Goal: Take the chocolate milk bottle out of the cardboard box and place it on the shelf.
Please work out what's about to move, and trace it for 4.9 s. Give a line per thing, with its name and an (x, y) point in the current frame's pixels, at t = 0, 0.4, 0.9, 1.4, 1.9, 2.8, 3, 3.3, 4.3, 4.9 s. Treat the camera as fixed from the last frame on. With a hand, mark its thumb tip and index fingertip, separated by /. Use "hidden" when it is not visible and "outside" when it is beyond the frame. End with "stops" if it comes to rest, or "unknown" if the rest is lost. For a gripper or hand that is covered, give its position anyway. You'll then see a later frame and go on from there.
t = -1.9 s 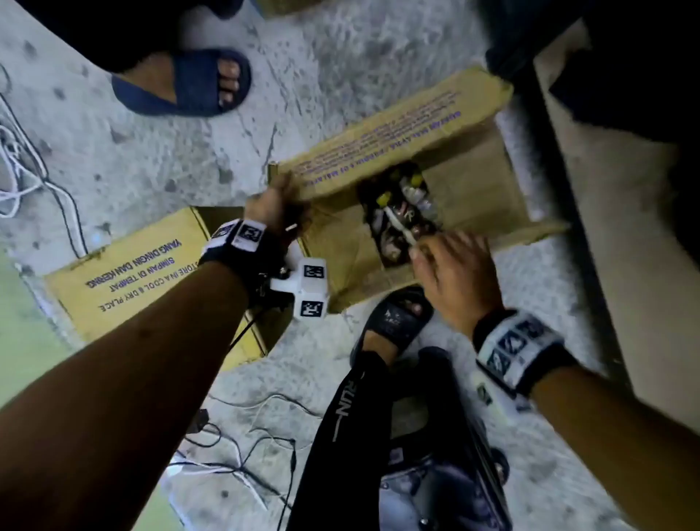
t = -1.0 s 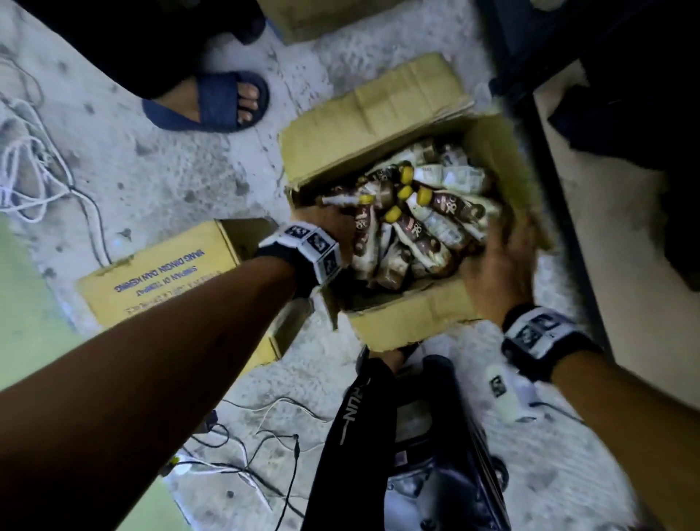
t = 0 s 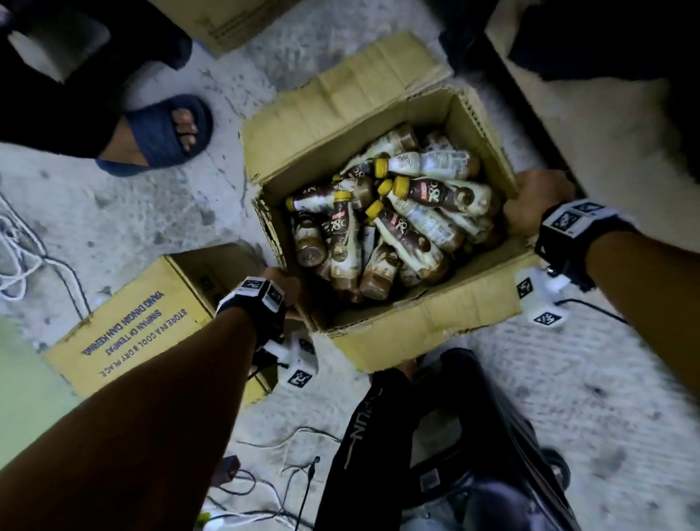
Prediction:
open cardboard box of bottles: (385, 214) (507, 315) outside (655, 453) (698, 502) stops
yellow-capped chocolate milk bottle: (343, 241) (343, 241) (343, 241) (343, 241) (518, 334) outside hidden hidden hidden hidden
yellow-capped chocolate milk bottle: (443, 195) (443, 195) (443, 195) (443, 195) (557, 402) outside hidden hidden hidden hidden
left hand: (300, 285)/(294, 280) (366, 333)/(348, 318) (511, 345)/(509, 339) (526, 347)/(517, 329) (591, 403)/(588, 365) outside unknown
right hand: (510, 201)/(526, 185) (629, 344)/(614, 349) outside (630, 513)/(619, 511) (604, 471)/(630, 443) outside unknown

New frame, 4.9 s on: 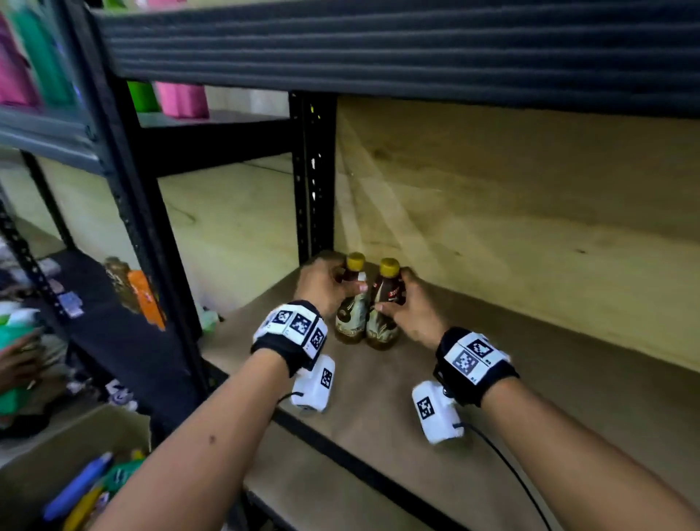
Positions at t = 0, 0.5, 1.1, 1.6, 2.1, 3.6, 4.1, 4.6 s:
yellow-capped chocolate milk bottle: (352, 299) (332, 224) (330, 222) (326, 227) stops
yellow-capped chocolate milk bottle: (385, 304) (351, 244) (352, 234) (349, 228) stops
left hand: (368, 285)/(358, 271) (328, 208)/(332, 211) (333, 212)/(328, 216) (429, 307)/(418, 283) outside outside unknown
right hand: (375, 306)/(385, 279) (346, 235)/(348, 234) (353, 231)/(359, 230) (448, 317)/(459, 307) outside outside outside outside

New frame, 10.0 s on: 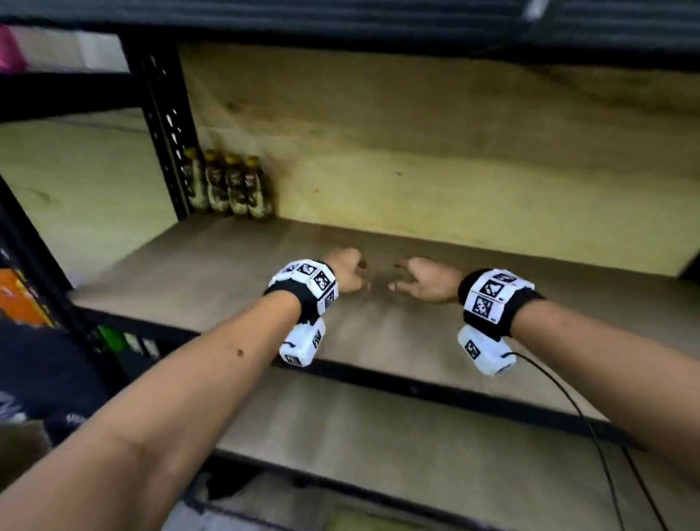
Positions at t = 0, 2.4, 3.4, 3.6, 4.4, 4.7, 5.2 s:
yellow-capped chocolate milk bottle: hidden outside outside (439, 479) (449, 322) (437, 322) (318, 257)
yellow-capped chocolate milk bottle: hidden outside outside (491, 490) (504, 332) (482, 327) (350, 260)
left hand: (371, 284)/(361, 264) outside outside (467, 494)/(456, 461) (486, 320)/(460, 289) (470, 312)/(444, 291) (334, 243)/(316, 230)
right hand: (387, 287)/(397, 274) outside outside (478, 511)/(476, 484) (490, 339)/(506, 306) (475, 340)/(480, 311) (341, 268)/(349, 251)

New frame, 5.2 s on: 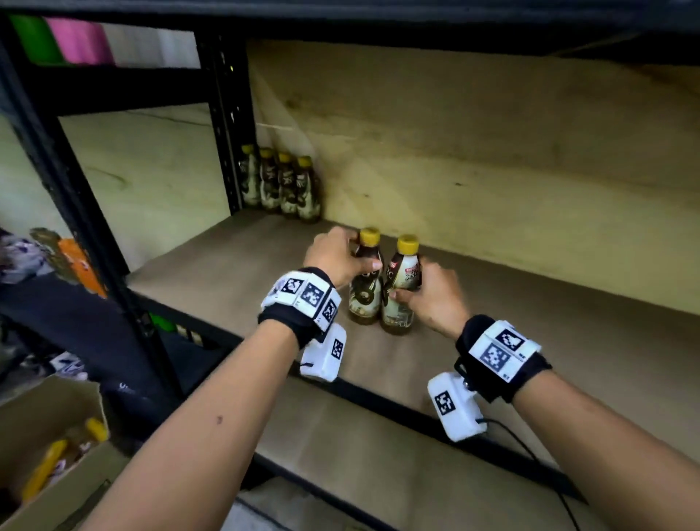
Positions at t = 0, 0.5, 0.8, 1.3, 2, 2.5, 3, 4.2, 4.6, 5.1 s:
yellow-capped chocolate milk bottle: (366, 277) (336, 213) (340, 192) (337, 196) (330, 198) stops
yellow-capped chocolate milk bottle: (401, 285) (358, 224) (360, 212) (361, 206) (353, 200) stops
left hand: (386, 265)/(368, 248) (332, 200)/(326, 190) (328, 182)/(329, 179) (328, 183)/(326, 181) (368, 282)/(362, 257) (483, 475)/(474, 419) outside outside outside outside
right hand: (390, 293)/(401, 274) (344, 225)/(357, 213) (347, 212)/(360, 200) (348, 206)/(362, 196) (397, 292)/(417, 286) (519, 525)/(529, 448) outside outside outside outside

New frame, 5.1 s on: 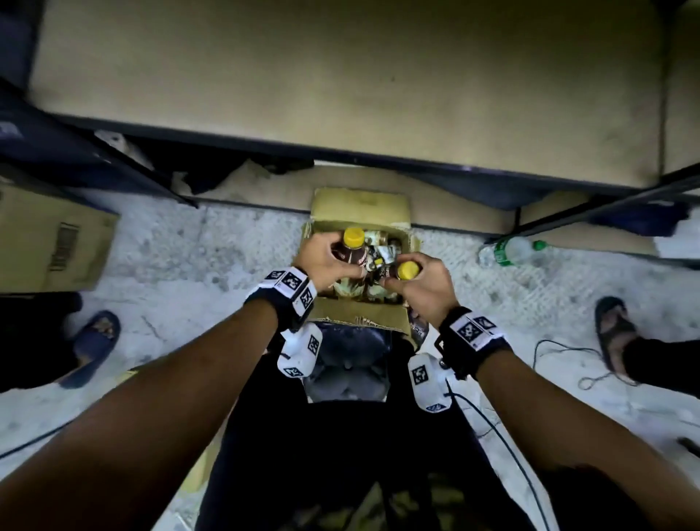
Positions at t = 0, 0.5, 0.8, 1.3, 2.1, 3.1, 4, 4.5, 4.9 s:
yellow-capped chocolate milk bottle: (351, 261) outside hidden hidden hidden hidden hidden hidden hidden
yellow-capped chocolate milk bottle: (398, 281) (532, 52) hidden outside outside outside outside hidden hidden
left hand: (368, 276)/(357, 250) outside unknown
right hand: (380, 281)/(392, 260) outside unknown

